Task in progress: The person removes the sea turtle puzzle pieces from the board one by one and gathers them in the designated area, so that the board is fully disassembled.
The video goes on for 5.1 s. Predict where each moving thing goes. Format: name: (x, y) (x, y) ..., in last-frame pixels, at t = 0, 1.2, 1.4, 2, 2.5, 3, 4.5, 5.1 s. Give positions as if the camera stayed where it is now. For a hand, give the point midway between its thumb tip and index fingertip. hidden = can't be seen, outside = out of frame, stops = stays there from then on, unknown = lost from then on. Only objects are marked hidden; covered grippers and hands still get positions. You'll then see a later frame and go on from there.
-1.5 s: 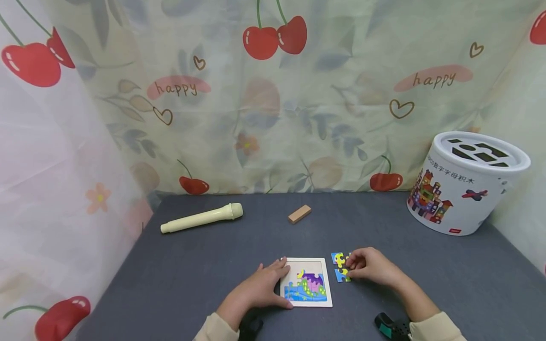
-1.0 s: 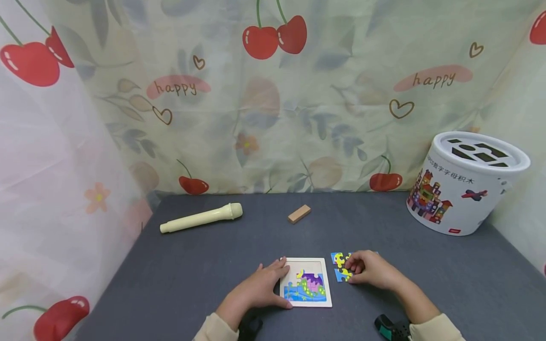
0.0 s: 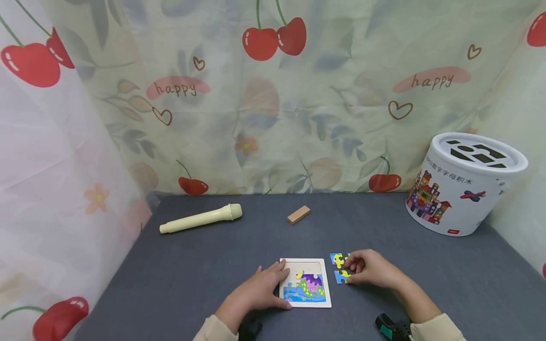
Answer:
yellow, green and purple puzzle piece: (304, 281) (303, 280) (303, 280) (303, 280) (304, 278) (310, 276) (361, 274) (361, 276)
left hand: (291, 284) (294, 301) stops
right hand: (342, 271) (299, 273) (299, 271) (301, 272) (301, 268) (306, 265) (354, 262) (355, 264)

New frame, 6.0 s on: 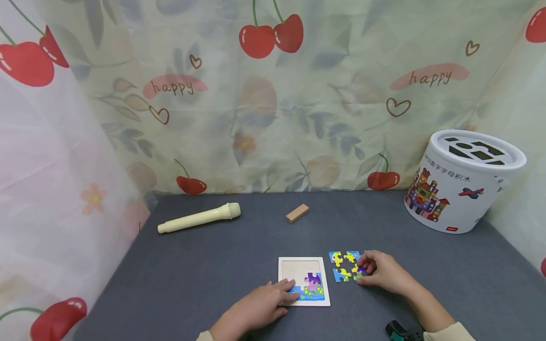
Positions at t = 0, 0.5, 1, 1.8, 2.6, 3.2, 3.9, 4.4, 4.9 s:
purple and pink edge puzzle piece: (313, 278) (313, 278) (313, 278) (312, 279) (312, 279) (312, 278) (326, 273) (348, 270) (367, 270)
left hand: (294, 300) (295, 301) (301, 304) (305, 302) (308, 303) unknown
right hand: (353, 270) (354, 270) (338, 268) (308, 273) (309, 274) (310, 270) (323, 264) (344, 259) (361, 258)

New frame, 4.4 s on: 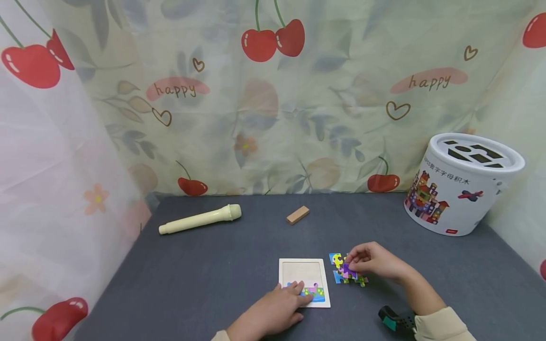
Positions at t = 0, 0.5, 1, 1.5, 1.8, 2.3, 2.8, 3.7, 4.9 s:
purple and pink edge puzzle piece: (348, 271) (367, 271) (378, 273) (378, 273) (378, 274) (379, 274) (379, 275) hidden (380, 274)
right hand: (344, 261) (362, 260) (370, 261) (372, 264) (374, 269) (375, 272) (375, 272) (344, 266) (292, 285)

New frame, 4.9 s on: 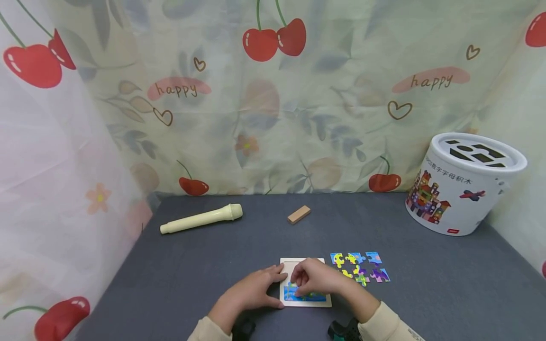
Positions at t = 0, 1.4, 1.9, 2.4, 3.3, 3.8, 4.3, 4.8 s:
blue corner puzzle piece: (291, 294) (291, 295) (305, 291) (331, 291) (348, 294) stops
right hand: (294, 285) (291, 282) (306, 276) (327, 275) (343, 281) (346, 290) stops

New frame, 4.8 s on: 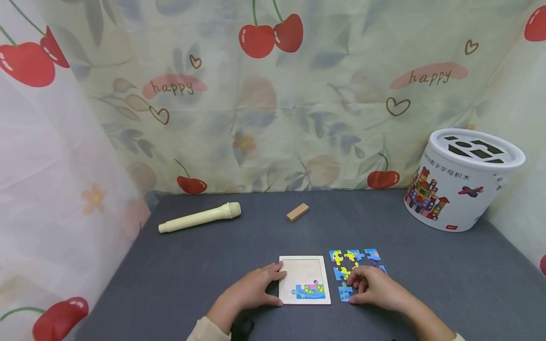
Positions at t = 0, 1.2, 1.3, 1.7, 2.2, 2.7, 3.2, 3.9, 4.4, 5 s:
right hand: (345, 288) (305, 276) (304, 277) (304, 283) stops

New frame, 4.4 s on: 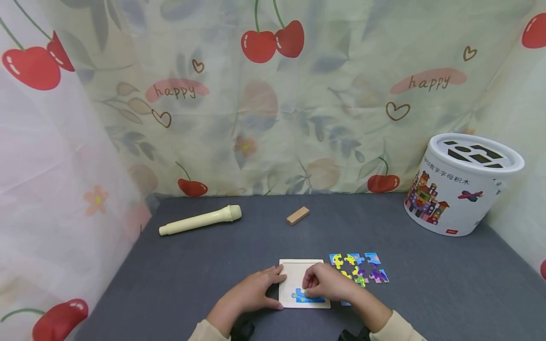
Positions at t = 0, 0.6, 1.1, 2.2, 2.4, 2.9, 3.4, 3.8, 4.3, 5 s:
blue and green edge puzzle piece: (303, 296) (303, 295) (303, 295) (338, 292) (348, 293) (364, 295) stops
right hand: (303, 287) (303, 285) (303, 286) (334, 280) (344, 281) (360, 283) (361, 286) (365, 289) (366, 294) (365, 290)

